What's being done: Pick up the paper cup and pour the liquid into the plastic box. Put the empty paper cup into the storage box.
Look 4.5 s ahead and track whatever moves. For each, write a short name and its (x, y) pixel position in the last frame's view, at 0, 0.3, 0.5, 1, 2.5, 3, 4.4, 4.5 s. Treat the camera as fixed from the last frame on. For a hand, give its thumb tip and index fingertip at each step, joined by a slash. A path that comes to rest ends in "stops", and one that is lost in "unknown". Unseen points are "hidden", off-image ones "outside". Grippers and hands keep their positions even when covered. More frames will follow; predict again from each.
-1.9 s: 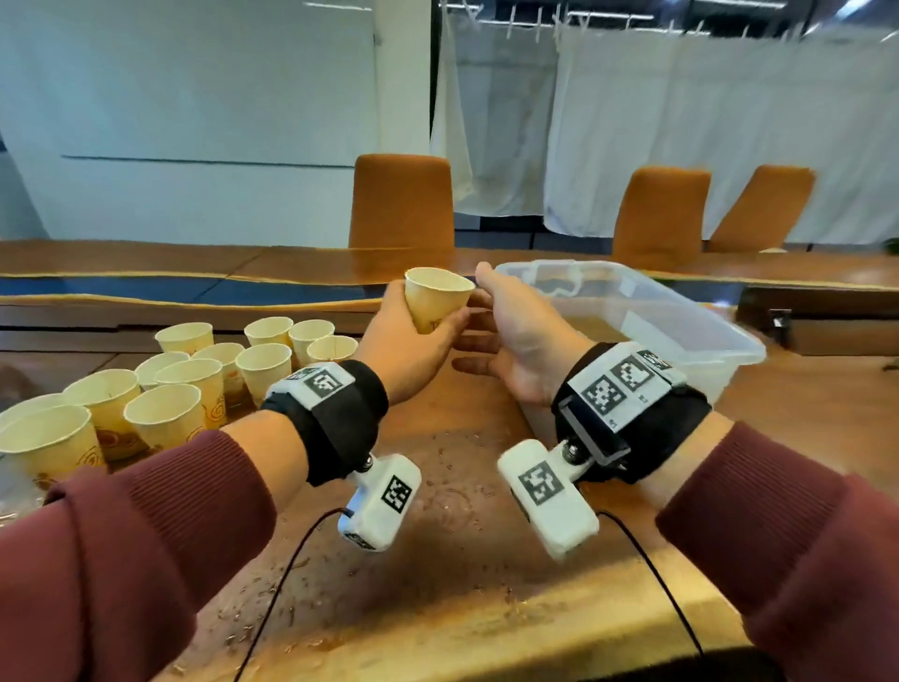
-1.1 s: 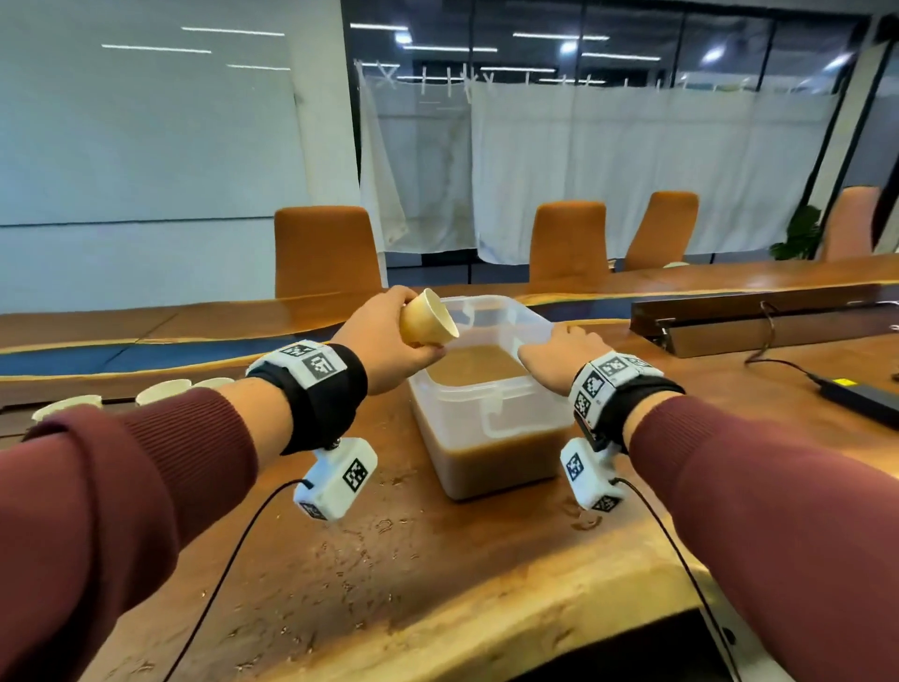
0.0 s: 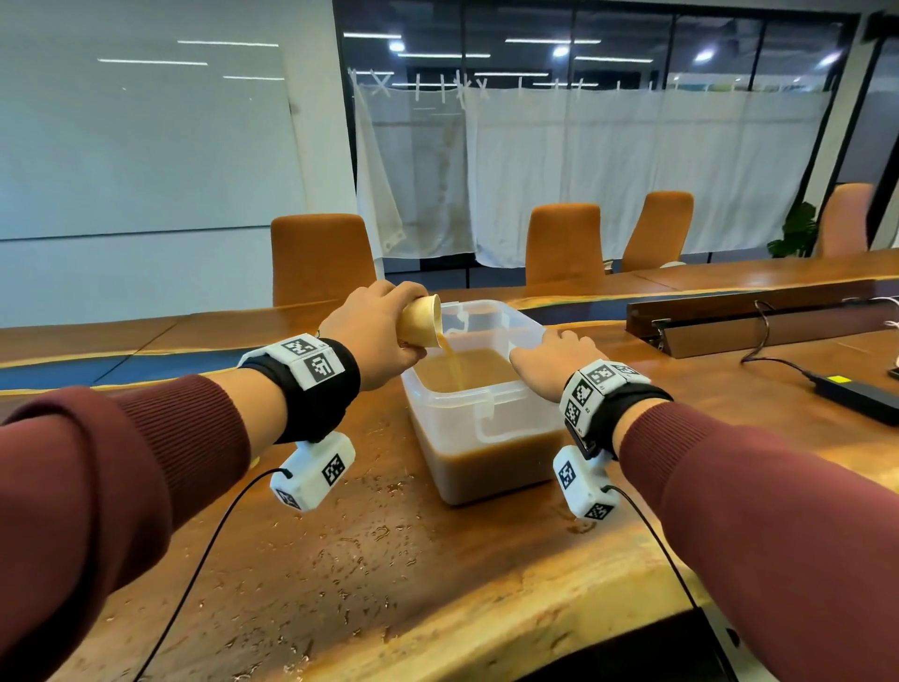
yellow patterned paper cup: (420, 321) (422, 321) (423, 323) (439, 347) outside outside outside outside
left hand: (425, 354)/(423, 297) (426, 351)/(427, 295) (423, 349)/(430, 296) (408, 356)/(446, 320) outside outside outside outside
right hand: (522, 351)/(555, 334) (521, 350)/(554, 333) (522, 349)/(553, 332) (521, 348)/(552, 335) outside outside (66, 534)/(45, 561) (63, 520)/(46, 544)

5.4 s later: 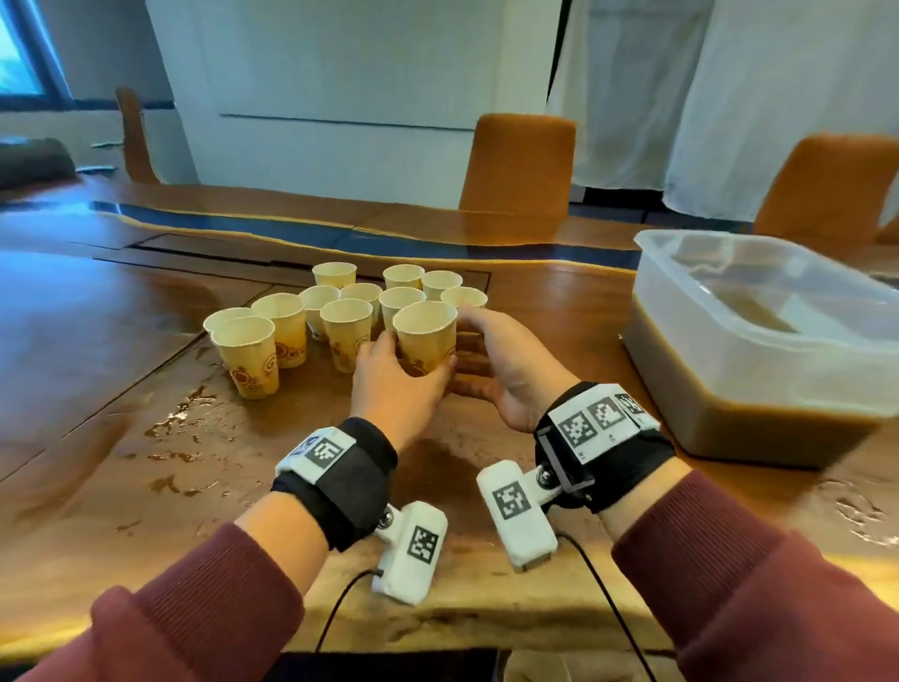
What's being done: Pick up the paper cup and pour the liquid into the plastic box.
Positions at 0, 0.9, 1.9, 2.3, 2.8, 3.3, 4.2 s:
yellow patterned paper cup: (424, 337) (732, 246) (742, 237) (745, 236) (751, 237) (764, 232) (677, 275)
left hand: (463, 350)/(420, 324) (771, 281)/(738, 226) (752, 276)/(760, 202) (754, 271)/(766, 198) (754, 268)/(779, 195) (752, 258)/(803, 188) (732, 301)/(696, 269)
right hand: (450, 310)/(431, 315) (865, 296)/(896, 302) (867, 308)/(895, 305) (872, 311)/outside (873, 309)/outside (877, 311)/outside (890, 304)/(889, 301)

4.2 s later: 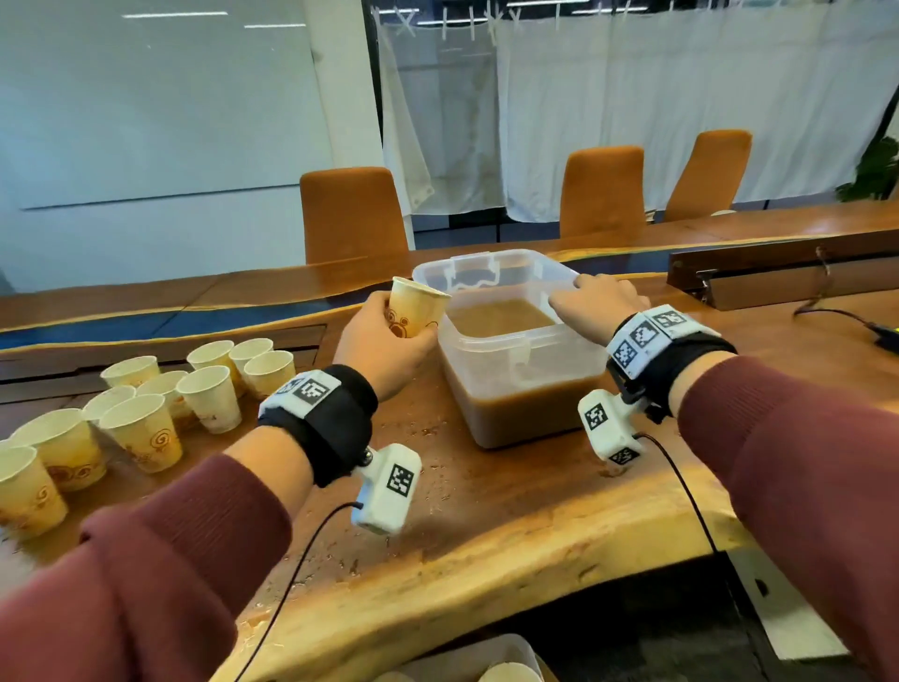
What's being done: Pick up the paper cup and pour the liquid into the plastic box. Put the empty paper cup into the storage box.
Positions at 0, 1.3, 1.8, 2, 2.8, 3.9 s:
yellow patterned paper cup: (414, 307) (495, 669) outside (526, 681) stops
yellow patterned paper cup: (143, 432) (143, 432) (143, 432) (143, 432) (143, 432) (247, 350)
left hand: (439, 324)/(412, 303) outside/(478, 670) outside/(477, 660) outside/(470, 626) (145, 440)/(133, 445) (254, 385)/(229, 345)
right hand: (560, 295)/(574, 290) outside/(499, 664) outside/(530, 639) (523, 611)/(511, 624) (155, 425)/(155, 441) (197, 365)/(233, 351)

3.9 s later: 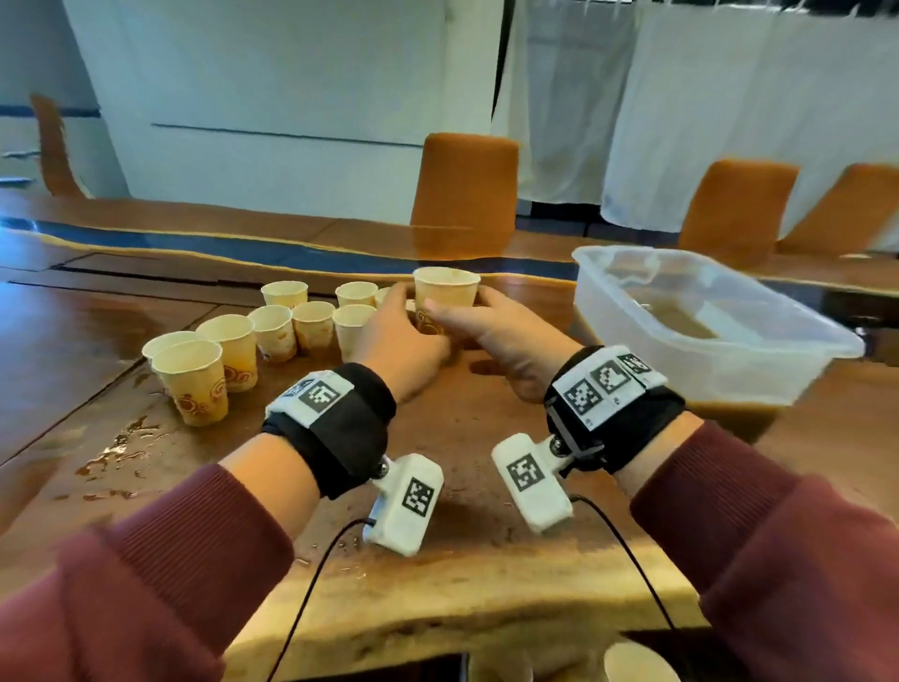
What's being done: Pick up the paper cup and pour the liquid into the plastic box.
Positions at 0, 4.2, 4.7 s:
yellow patterned paper cup: (445, 297) (822, 254) (831, 260)
right hand: (423, 301)/(438, 294) (838, 271)/(830, 232) unknown

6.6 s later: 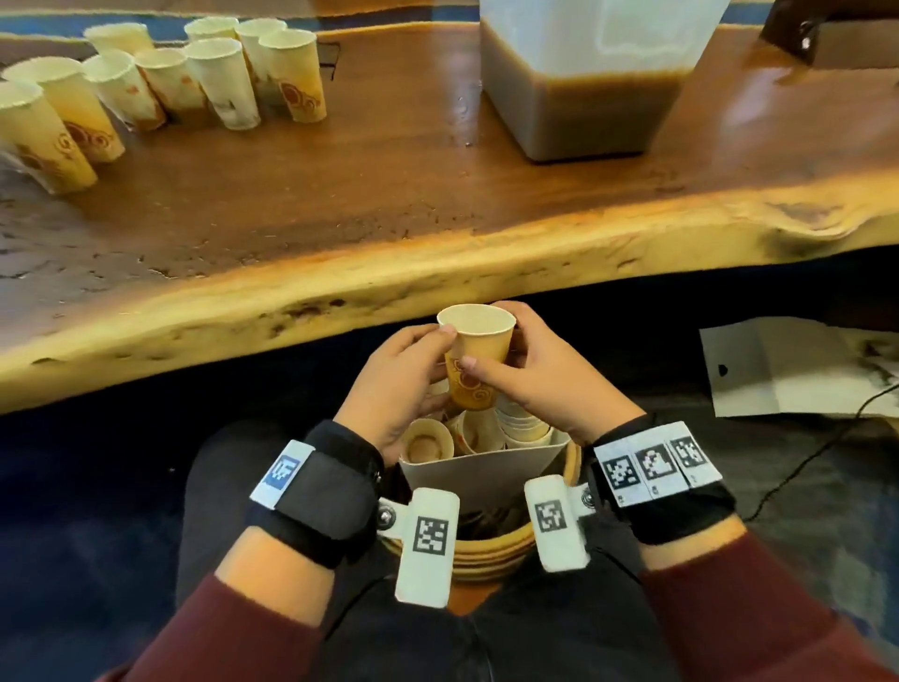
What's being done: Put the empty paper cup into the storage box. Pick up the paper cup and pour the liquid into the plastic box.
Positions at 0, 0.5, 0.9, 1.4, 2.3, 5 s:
yellow patterned paper cup: (475, 353) (415, 359) (412, 377) (381, 359) hidden hidden
yellow patterned paper cup: (294, 75) (294, 75) (294, 75) (294, 75) (304, 56) outside
left hand: (447, 327)/(458, 325) (393, 352)/(400, 338) (385, 347)/(388, 346) (286, 152)/(316, 163) (286, 29)/(292, 46) outside
right hand: (460, 360)/(481, 315) (403, 392)/(424, 345) (397, 387)/(428, 331) (345, 171)/(345, 190) (286, 75)/(277, 63) outside

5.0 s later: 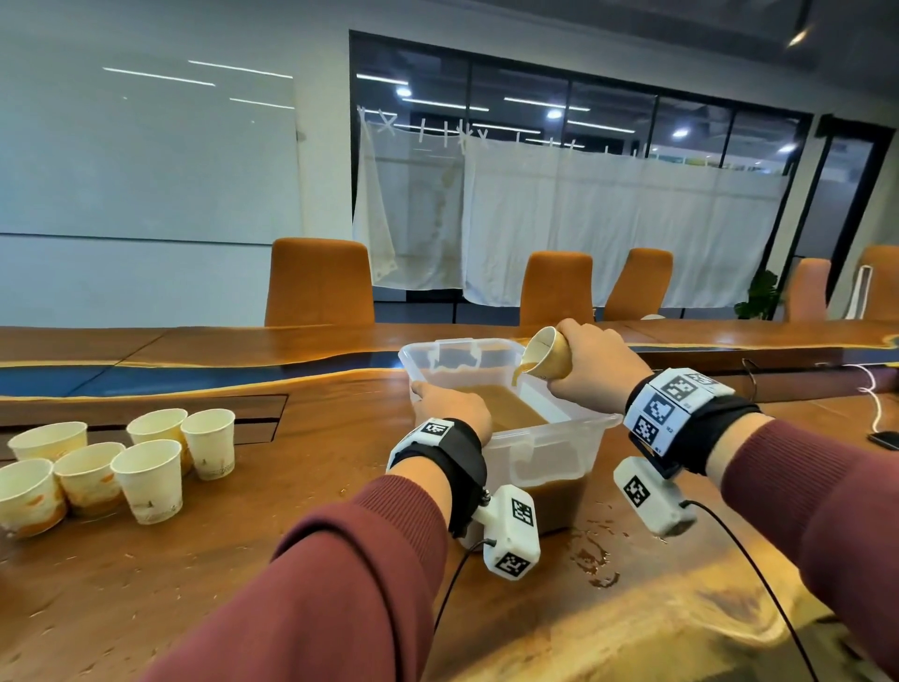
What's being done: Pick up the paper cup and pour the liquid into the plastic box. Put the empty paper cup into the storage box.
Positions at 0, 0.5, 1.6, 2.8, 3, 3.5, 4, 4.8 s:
yellow patterned paper cup: (548, 354) (552, 354) (565, 348) (556, 356) (547, 381) (552, 384) (580, 387) outside
left hand: (458, 405)/(426, 390) (454, 404)/(411, 385) (454, 403)/(409, 382) (454, 404)/(409, 382) (456, 403)/(414, 383) (456, 403)/(415, 385) (463, 399)/(456, 379) outside
right hand: (547, 384)/(556, 351) (552, 382)/(557, 345) (571, 370)/(572, 337) (583, 365)/(558, 333) (573, 379)/(537, 347) (569, 395)/(548, 356) (550, 388)/(575, 354) outside

